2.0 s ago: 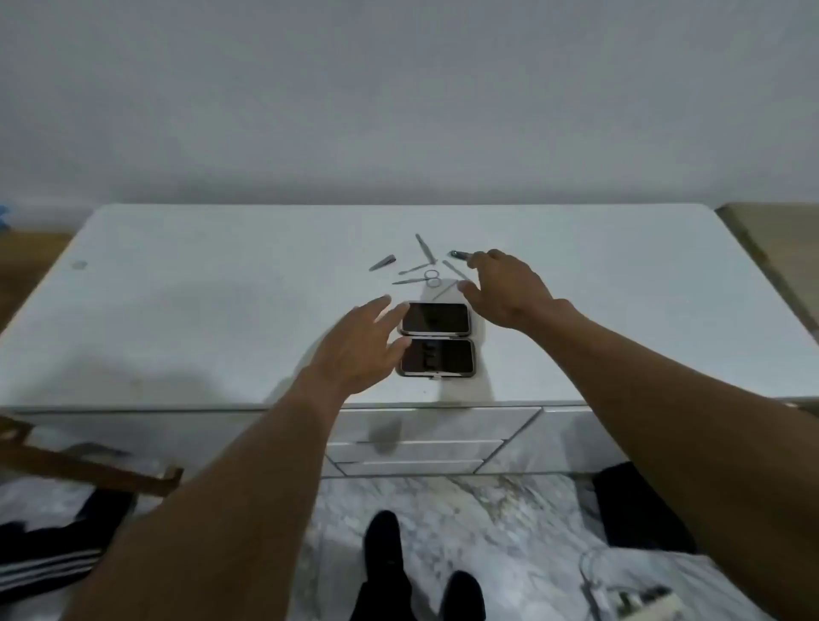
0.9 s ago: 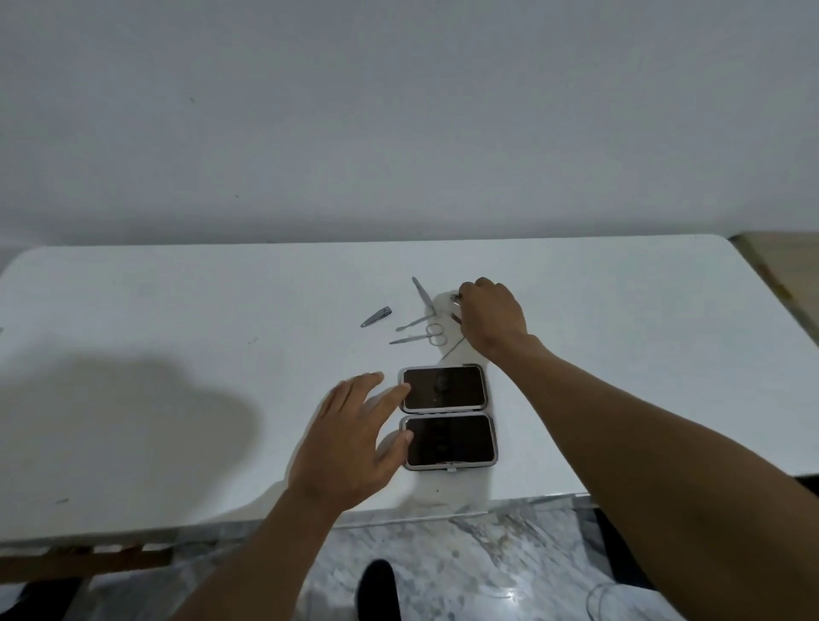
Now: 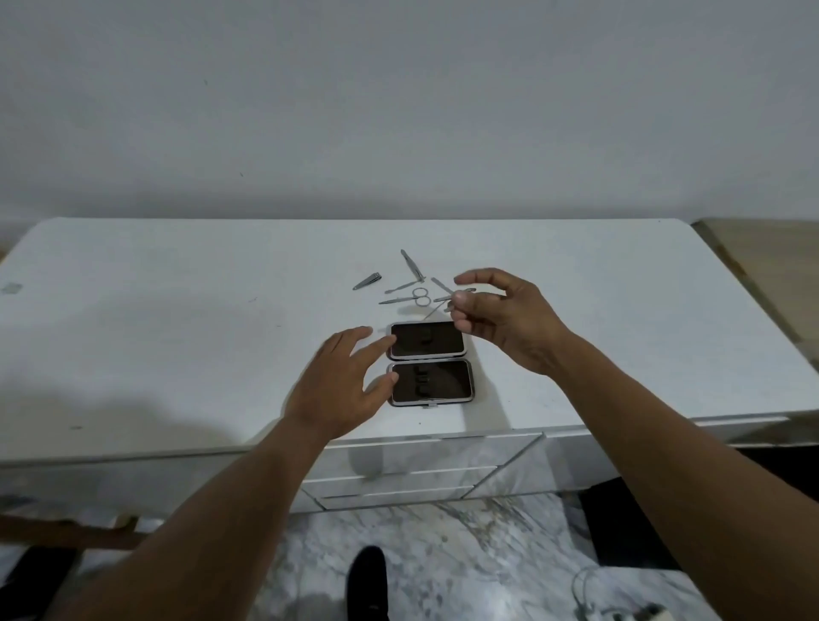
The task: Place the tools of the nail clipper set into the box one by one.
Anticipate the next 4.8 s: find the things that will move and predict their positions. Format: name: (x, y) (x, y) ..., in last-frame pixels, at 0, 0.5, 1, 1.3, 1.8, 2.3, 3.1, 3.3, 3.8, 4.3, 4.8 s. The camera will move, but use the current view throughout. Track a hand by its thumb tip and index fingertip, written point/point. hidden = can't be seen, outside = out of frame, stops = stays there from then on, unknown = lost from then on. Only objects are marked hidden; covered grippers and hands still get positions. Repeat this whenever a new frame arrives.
large silver nail clipper: (454, 297) (451, 293) (449, 306) (450, 299) (456, 294) (455, 292) (453, 302) (453, 327) (458, 369) (445, 379) (439, 373)
right hand: (457, 298)/(456, 289) (459, 297)/(455, 301) (456, 299)/(449, 302) (449, 308)/(447, 296) (448, 300)/(449, 288) (448, 299)/(447, 289) (443, 307)/(440, 304) (445, 332)/(441, 328) (454, 367)/(449, 361) (454, 373)/(456, 379) (449, 367)/(455, 378)

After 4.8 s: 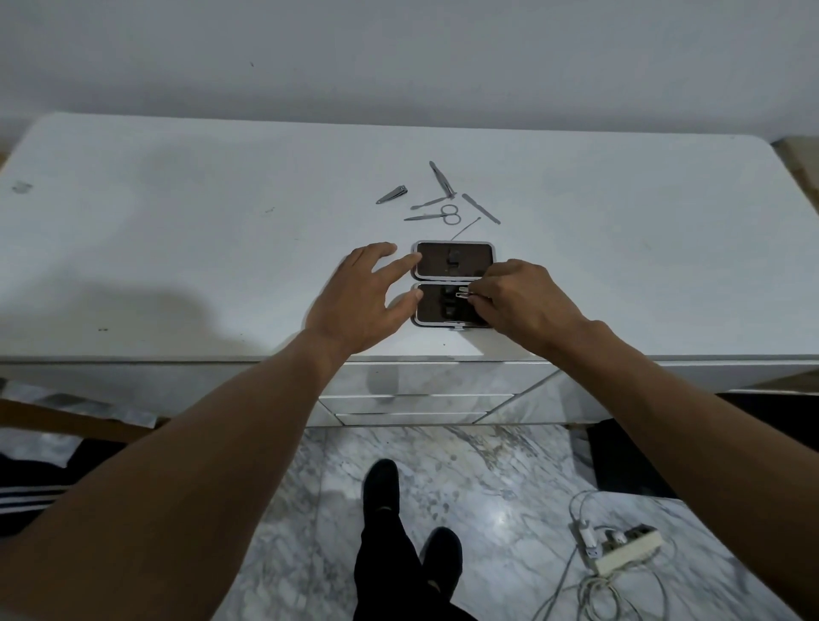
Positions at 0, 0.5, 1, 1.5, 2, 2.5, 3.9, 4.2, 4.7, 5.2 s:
large silver nail clipper: (466, 293) (459, 293) (456, 293) (448, 291) stops
small tapered nail clipper: (393, 195) (393, 195) (393, 195) (393, 195) (393, 195) (393, 195) (475, 294) (474, 290) (473, 305) (453, 309)
right hand: (477, 287)/(482, 300) (483, 307)/(482, 306) (480, 292)/(461, 293) (463, 288)/(457, 282) (499, 270)/(489, 262) (424, 198)/(412, 198) (476, 298)/(475, 284) (490, 291)/(477, 288) (484, 303)/(477, 297) (470, 307)/(466, 306)

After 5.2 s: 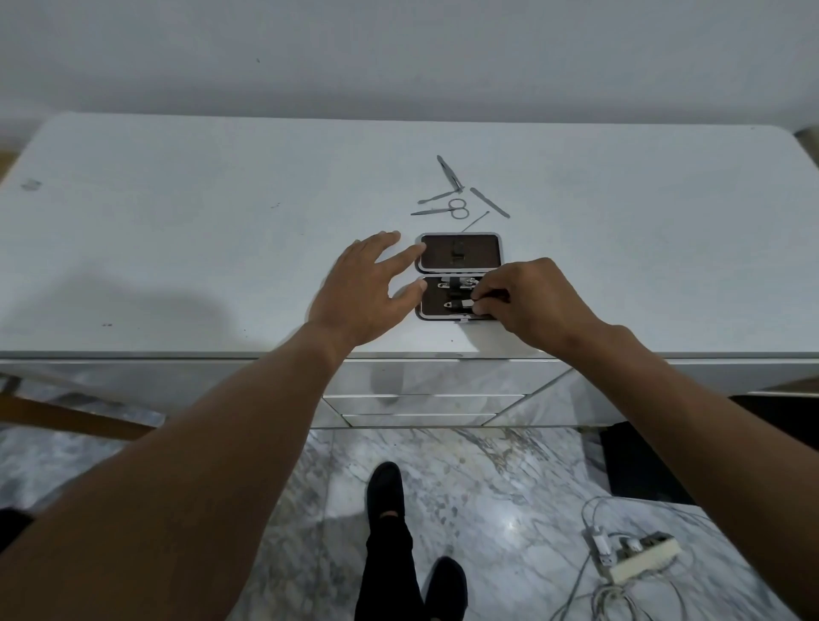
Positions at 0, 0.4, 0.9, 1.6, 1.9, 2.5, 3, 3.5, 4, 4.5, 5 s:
small manicure scissors: (445, 210) (445, 210) (445, 210) (441, 202) (457, 209) (499, 296) (491, 296) (468, 294) stops
right hand: (479, 301)/(474, 301) (470, 286)/(466, 286) (486, 204)/(483, 207) (459, 201)/(465, 201) (484, 207)/(486, 213) (522, 294)/(530, 291) (522, 289)/(530, 290) (497, 288)/(502, 287) (494, 281)/(494, 284) (491, 272)/(483, 275) (467, 174)/(467, 178)

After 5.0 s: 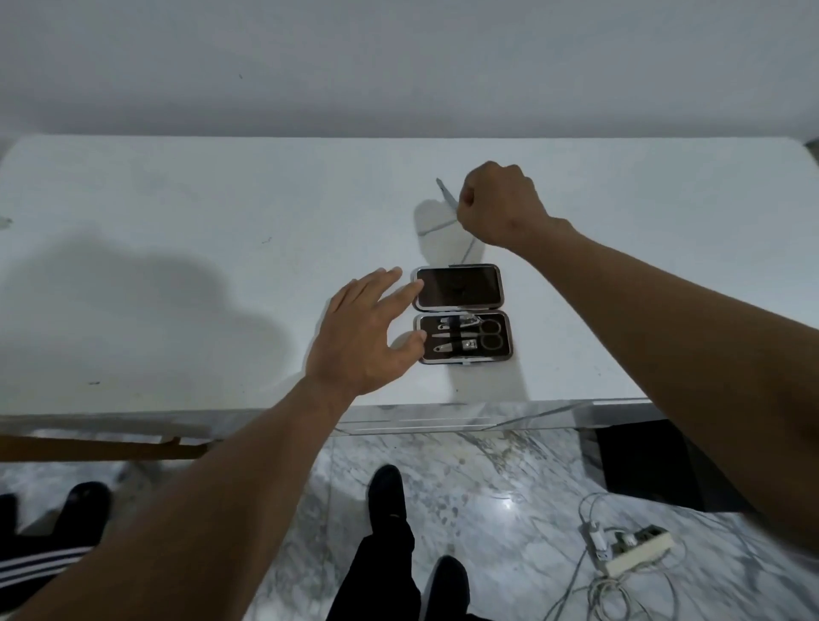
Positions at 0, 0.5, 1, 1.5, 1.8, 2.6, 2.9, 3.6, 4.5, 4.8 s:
silver tweezers: (449, 197) (442, 181) (472, 235) (497, 276) (489, 288) (459, 287) stops
flat metal nail file: (492, 237) (492, 237) (492, 237) (492, 237) (492, 237) (492, 237) (492, 237) (492, 237) (483, 220) (481, 226)
right hand: (470, 206)/(469, 208) (454, 191)/(460, 185) (471, 248)/(470, 236) (524, 280)/(508, 275) (521, 284)/(498, 282) (489, 283)/(471, 279) (489, 283)/(475, 282) (486, 292)/(469, 288) (504, 232)/(505, 239) (498, 228)/(490, 219)

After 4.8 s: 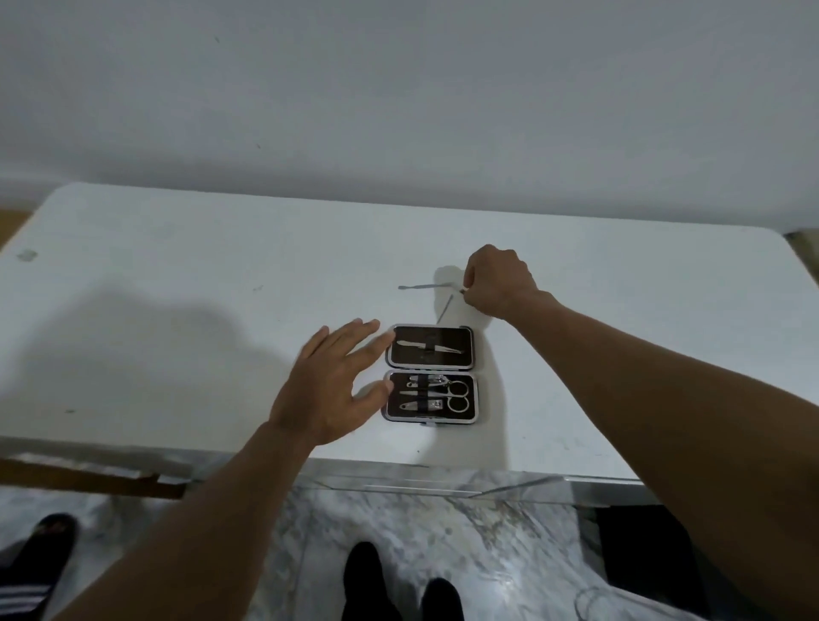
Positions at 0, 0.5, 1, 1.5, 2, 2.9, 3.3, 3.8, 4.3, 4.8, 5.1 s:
flat metal nail file: (461, 289) (462, 291) (472, 309) (470, 310) (467, 311) (466, 315) (465, 311) (462, 304) (457, 298) (451, 312) (448, 315)
right hand: (476, 292)/(470, 284) (471, 295)/(475, 290) (476, 295)/(475, 286) (473, 285)/(469, 278) (471, 296)/(469, 292) (480, 313)/(483, 304) (484, 320)/(485, 320) (477, 324)/(488, 318) (479, 297)/(472, 290) (478, 309)/(462, 297) (462, 310)/(447, 297)

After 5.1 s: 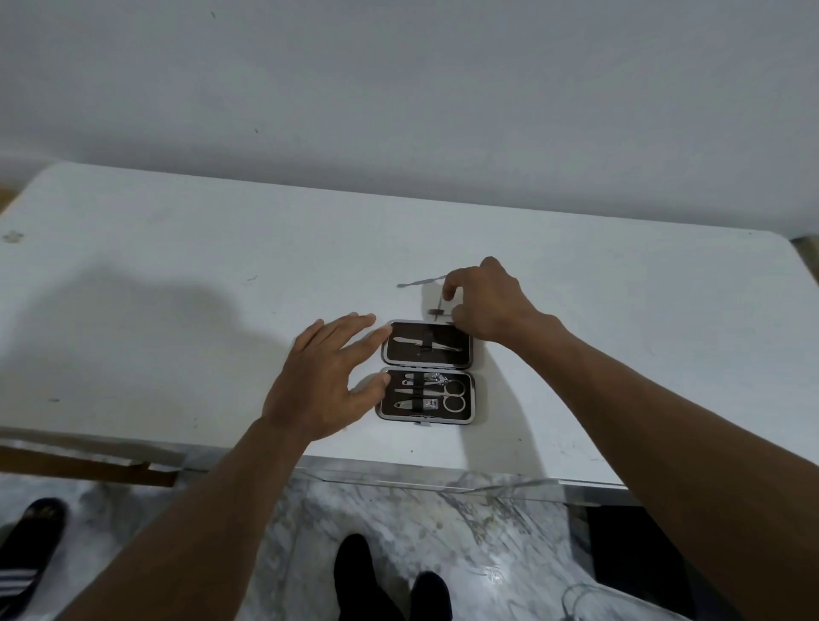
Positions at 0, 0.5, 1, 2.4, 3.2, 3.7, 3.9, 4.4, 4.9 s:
flat metal nail file: (447, 312) (438, 307) (452, 312) (446, 357) stops
right hand: (461, 307)/(446, 294) (449, 307)/(447, 299) (455, 314)/(461, 317) (478, 358)/(454, 353) (472, 353)/(451, 350) (486, 353)/(462, 350) (485, 350)/(460, 346) (488, 351)/(467, 347) (484, 350)/(472, 347)

